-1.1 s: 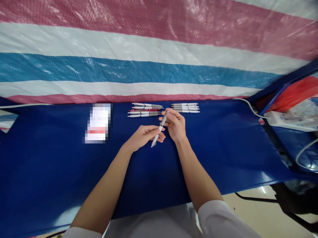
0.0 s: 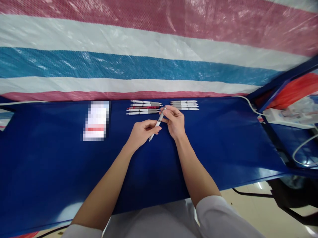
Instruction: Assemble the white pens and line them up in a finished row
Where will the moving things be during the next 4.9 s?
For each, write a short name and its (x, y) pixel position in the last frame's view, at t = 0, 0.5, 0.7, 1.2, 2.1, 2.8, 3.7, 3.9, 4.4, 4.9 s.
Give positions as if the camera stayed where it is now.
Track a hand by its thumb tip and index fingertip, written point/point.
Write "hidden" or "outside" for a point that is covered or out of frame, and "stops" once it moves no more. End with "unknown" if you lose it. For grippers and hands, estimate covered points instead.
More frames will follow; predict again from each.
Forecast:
white pen barrel: (154, 132) (153, 131) (152, 129) (154, 135) (149, 132) (142, 126) (142, 125) (143, 126) (145, 135) (147, 132)
grey pen grip with tip: (162, 114) (162, 115) (162, 115) (164, 115) (173, 108) (153, 115) stops
black ink refill: hidden hidden hidden hidden (152, 116) (141, 108) (141, 107) (143, 108) (153, 122) (154, 122)
left hand: (162, 128)/(160, 124) (160, 126)/(160, 123) (161, 127)/(158, 122) (161, 126)/(162, 124) (152, 124)/(155, 121) (143, 119)/(146, 114) (143, 119)/(145, 114) (146, 119)/(148, 113) (150, 130)/(152, 123) (151, 129)/(153, 126)
right hand: (164, 111)/(166, 108) (163, 112)/(165, 109) (162, 112)/(165, 109) (166, 110)/(165, 106) (175, 105)/(175, 99) (156, 118)/(151, 116) (156, 115)/(151, 112) (156, 116)/(156, 112) (160, 117)/(159, 113) (156, 122)/(157, 118)

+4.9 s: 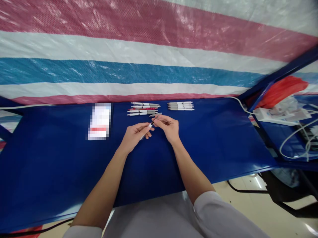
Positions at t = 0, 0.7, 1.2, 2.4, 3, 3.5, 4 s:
white pen barrel: (147, 130) (144, 122) (143, 120) (144, 120) (148, 126) (140, 121) (140, 121)
black ink refill: (154, 121) (169, 112) (158, 118) (159, 119) (156, 121) stops
left hand: (151, 127)/(152, 125) (148, 118)/(148, 114) (145, 117)/(142, 113) (147, 120)/(145, 116) (150, 125)/(152, 123) (142, 118)/(139, 114) (142, 118)/(141, 114)
right hand: (155, 121)/(156, 118) (176, 105)/(175, 99) (163, 110)/(161, 106) (164, 111)/(164, 108) (159, 113)/(159, 109) (158, 113)/(159, 110) (157, 115)/(156, 113)

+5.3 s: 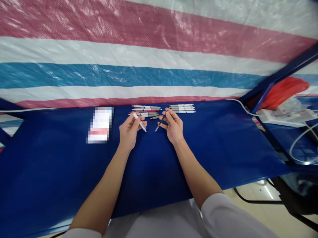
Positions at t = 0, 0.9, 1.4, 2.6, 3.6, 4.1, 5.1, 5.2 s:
white pen barrel: (140, 122) (143, 124) (148, 132) (148, 132) (140, 128) stops
black ink refill: (161, 121) (157, 122) (161, 113) (151, 120) (144, 113) stops
left hand: (141, 118)/(140, 113) (145, 121)/(148, 119) (152, 129)/(155, 127) (151, 130)/(153, 127) (144, 124)/(145, 123) stops
right hand: (166, 112)/(166, 110) (162, 114)/(161, 111) (168, 104)/(168, 100) (151, 116)/(154, 116) (158, 114)/(156, 112) (160, 117)/(157, 116) (160, 121)/(156, 120) (158, 122)/(153, 121)

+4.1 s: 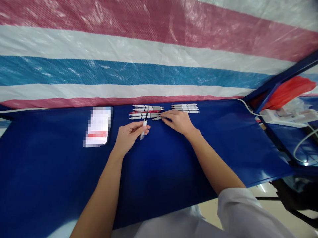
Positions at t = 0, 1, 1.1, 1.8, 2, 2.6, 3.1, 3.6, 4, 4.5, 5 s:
white pen barrel: (144, 130) (144, 129) (144, 129) (145, 130) (145, 131) (148, 138) (150, 140) (149, 140) (150, 139) (150, 136) (152, 133)
grey pen grip with tip: (157, 119) (158, 122) (158, 123) (160, 118) (166, 118) (169, 117) (174, 115) (175, 113) (168, 117) (162, 120) (163, 121)
black ink refill: (147, 115) (147, 115) (148, 115) (148, 115) (150, 116) (157, 124) (161, 126) (162, 127) (159, 127) hidden hidden
left hand: (148, 126)/(148, 125) (148, 126)/(148, 125) (149, 127)/(148, 125) (150, 127)/(148, 125) (150, 128)/(149, 126) (154, 135)/(154, 133) (155, 138)/(156, 136) (155, 138)/(157, 137) (155, 138)/(156, 136) (155, 134)/(156, 132) (156, 133)/(157, 133)
right hand: (164, 118)/(160, 116) (163, 122)/(158, 121) (162, 124)/(156, 122) (159, 120)/(155, 114) (164, 116)/(164, 112) (170, 115)/(172, 111) (175, 112)/(178, 109) (176, 112)/(179, 110) (170, 114)/(173, 112) (161, 120)/(165, 117) (162, 120)/(166, 119)

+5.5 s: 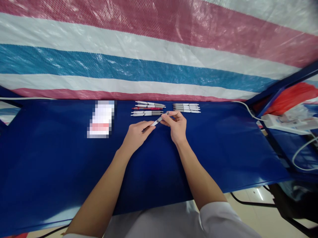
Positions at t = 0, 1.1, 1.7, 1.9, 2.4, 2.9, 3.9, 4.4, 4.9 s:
white pen barrel: (154, 125) (157, 129) (158, 130) (157, 128) (155, 131) (156, 131) (158, 126) (156, 137) (161, 129)
grey pen grip with tip: (162, 118) (166, 119) (168, 120) (167, 119) (165, 119) (168, 116) (169, 116) (170, 121) (171, 118)
left hand: (155, 127)/(156, 123) (158, 131)/(159, 131) (161, 132)/(161, 132) (159, 130)/(160, 130) (159, 130)/(160, 130) (162, 128)/(163, 131) (162, 125)/(163, 126) (162, 131)/(164, 137) (165, 128)/(165, 129)
right hand: (163, 115)/(168, 116) (168, 113)/(168, 114) (168, 113)/(171, 119) (168, 113)/(170, 116) (167, 115)/(168, 115) (171, 113)/(170, 110) (171, 112)/(172, 110) (172, 117)/(170, 116) (170, 112)/(176, 116)

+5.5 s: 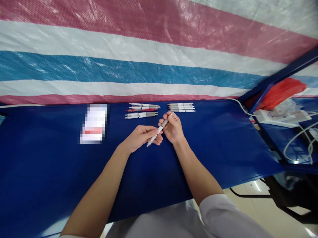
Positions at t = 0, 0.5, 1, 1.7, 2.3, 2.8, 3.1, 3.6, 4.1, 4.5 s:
white pen barrel: (155, 136) (157, 128) (154, 134) (155, 136) (154, 132) (155, 129) (155, 126) (147, 123) (147, 119) (156, 114)
grey pen grip with tip: (166, 121) (166, 118) (166, 121) (164, 120) (163, 120) (162, 121) (163, 120) (141, 106) (126, 116) (138, 117)
left hand: (160, 131)/(162, 135) (161, 129)/(161, 127) (160, 130)/(161, 132) (159, 132)/(162, 134) (159, 130)/(160, 136) (158, 130)/(160, 131) (157, 129)/(160, 125) (149, 119)/(147, 117) (144, 116)/(142, 114) (137, 115)/(142, 115)
right hand: (166, 114)/(167, 115) (166, 112)/(169, 112) (166, 114)/(169, 114) (165, 115)/(164, 113) (164, 114)/(164, 113) (164, 114)/(165, 113) (164, 113)/(165, 113) (166, 111)/(162, 111) (153, 122)/(154, 118) (162, 114)/(161, 112)

